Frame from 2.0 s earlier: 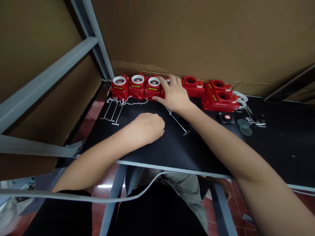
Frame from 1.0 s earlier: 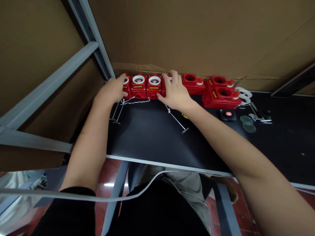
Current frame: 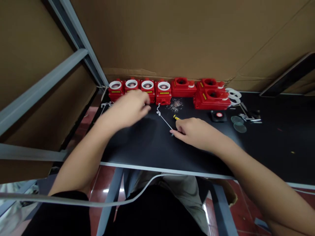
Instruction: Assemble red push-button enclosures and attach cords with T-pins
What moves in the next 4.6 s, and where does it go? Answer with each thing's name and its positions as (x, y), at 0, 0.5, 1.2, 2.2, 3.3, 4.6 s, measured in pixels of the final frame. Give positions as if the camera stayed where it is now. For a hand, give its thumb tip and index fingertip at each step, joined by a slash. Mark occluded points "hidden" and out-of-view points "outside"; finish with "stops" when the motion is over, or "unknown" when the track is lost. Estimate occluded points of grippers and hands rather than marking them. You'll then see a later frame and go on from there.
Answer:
metal T-pin with white cord: (165, 122) (148, 117) (137, 112) (135, 112) stops
red enclosure lid with round opening: (214, 96) (214, 96) (214, 96) (214, 96) (214, 96) (220, 86)
left hand: (147, 109)/(146, 107) (145, 129)/(140, 131) (129, 112)/(131, 115) (163, 141)/(164, 145) (168, 140)/(170, 143) (164, 138)/(168, 143)
right hand: (172, 132)/(182, 135) (167, 138)/(174, 140) (171, 133)/(178, 137) (263, 84)/(256, 88) (235, 93)/(231, 94) (226, 92)/(225, 93)

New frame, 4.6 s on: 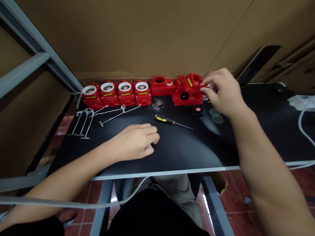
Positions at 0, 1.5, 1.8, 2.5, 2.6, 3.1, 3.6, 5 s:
red enclosure lid with round opening: (193, 83) (159, 134) (159, 132) (155, 128) (155, 128) (156, 135) (149, 137) (151, 137)
white plastic ring: hidden (210, 87) (201, 93) (160, 123) (160, 124) (155, 134) (154, 133) (150, 136)
left hand: (147, 141)/(152, 145) (158, 156)/(157, 120) (157, 152)/(156, 120) (157, 144)/(154, 118) (158, 145)/(154, 119) (156, 153)/(152, 129) (149, 155)/(145, 131) (149, 148)/(145, 132)
right hand: (199, 88)/(199, 89) (203, 90)/(208, 87) unknown

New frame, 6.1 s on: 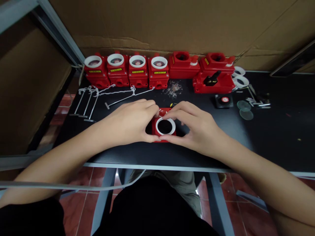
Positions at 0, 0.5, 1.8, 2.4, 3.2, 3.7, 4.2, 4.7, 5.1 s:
right hand: (159, 137)/(163, 122) (170, 136)/(161, 123) (163, 133)/(158, 122) (158, 140)/(161, 119) (161, 142)/(161, 120) (173, 137)/(159, 120) (160, 143)/(159, 120) (170, 138)/(160, 122) (158, 137)/(166, 122)

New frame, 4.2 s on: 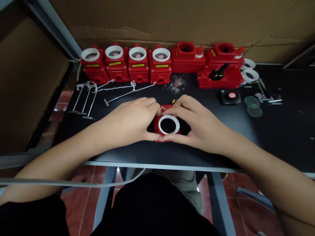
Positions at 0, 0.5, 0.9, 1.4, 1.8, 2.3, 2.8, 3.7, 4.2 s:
right hand: (162, 142)/(160, 117) (172, 137)/(162, 120) (159, 136)/(168, 120) (171, 136)/(161, 119) (156, 135)/(173, 121) (171, 134)/(159, 123) (157, 139)/(166, 120) (158, 135)/(166, 119) (173, 135)/(162, 121)

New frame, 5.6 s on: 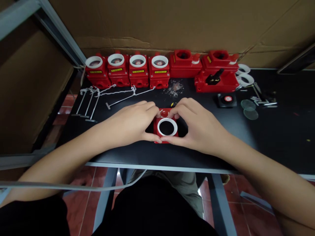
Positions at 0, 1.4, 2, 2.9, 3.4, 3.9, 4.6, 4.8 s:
right hand: (159, 142)/(168, 122) (173, 139)/(158, 121) (168, 142)/(156, 119) (162, 142)/(162, 119) (170, 138)/(159, 122) (169, 139)/(160, 119) (167, 137)/(163, 119) (166, 136)/(163, 118)

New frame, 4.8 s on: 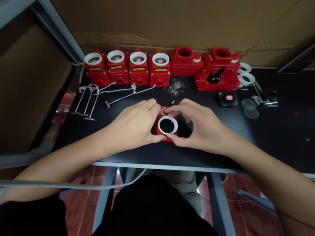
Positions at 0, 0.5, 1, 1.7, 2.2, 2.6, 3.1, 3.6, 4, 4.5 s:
white plastic ring: (168, 125) (168, 125) (168, 126) (167, 125) (167, 124) (167, 121) (168, 120) (168, 121) (167, 118) (163, 118)
left hand: (161, 135)/(155, 119) (163, 136)/(156, 120) (162, 137)/(154, 122) (160, 134)/(155, 121) (161, 133)/(155, 119) (152, 137)/(152, 117) (153, 129)/(163, 114) (159, 136)/(162, 118) (159, 132)/(171, 109) (161, 134)/(165, 111)
right hand: (167, 135)/(164, 116) (169, 136)/(161, 119) (169, 137)/(162, 117) (164, 134)/(163, 114) (165, 134)/(162, 114) (171, 132)/(158, 119) (177, 122)/(161, 114) (185, 101)/(179, 97) (225, 65)/(233, 58) (270, 55)/(267, 48)

